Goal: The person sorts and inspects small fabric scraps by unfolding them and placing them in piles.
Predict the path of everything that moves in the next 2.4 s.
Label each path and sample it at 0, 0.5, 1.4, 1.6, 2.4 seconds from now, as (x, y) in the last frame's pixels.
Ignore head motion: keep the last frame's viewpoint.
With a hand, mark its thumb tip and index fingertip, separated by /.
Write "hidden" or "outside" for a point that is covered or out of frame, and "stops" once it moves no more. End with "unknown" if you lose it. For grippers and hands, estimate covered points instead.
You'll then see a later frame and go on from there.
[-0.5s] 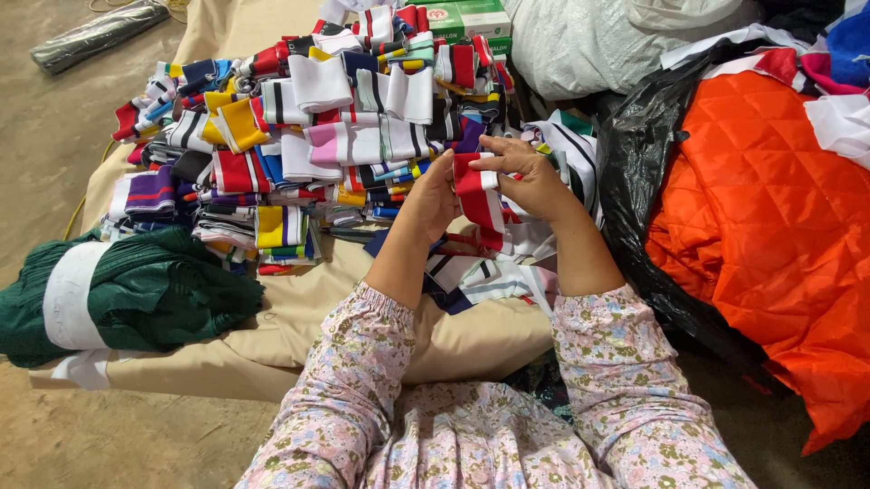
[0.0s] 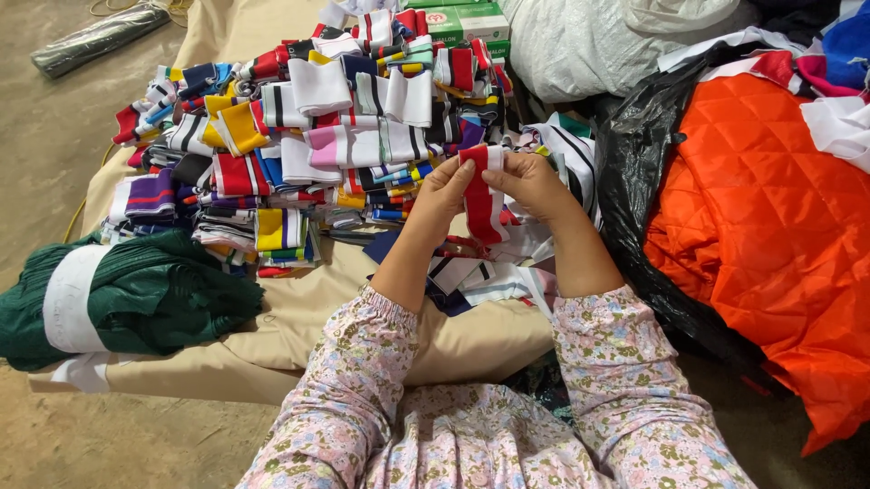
red and white striped fabric strip: (483, 192) (499, 170) (475, 193) (474, 183) (489, 175)
left hand: (470, 165)/(476, 152) (486, 181)/(491, 183) (455, 159)/(470, 162) (462, 164)/(468, 159) (477, 174)/(483, 187)
right hand: (484, 177)/(478, 162) (512, 146)/(510, 132) (483, 179)/(471, 155) (497, 161)/(488, 124) (497, 154)/(497, 148)

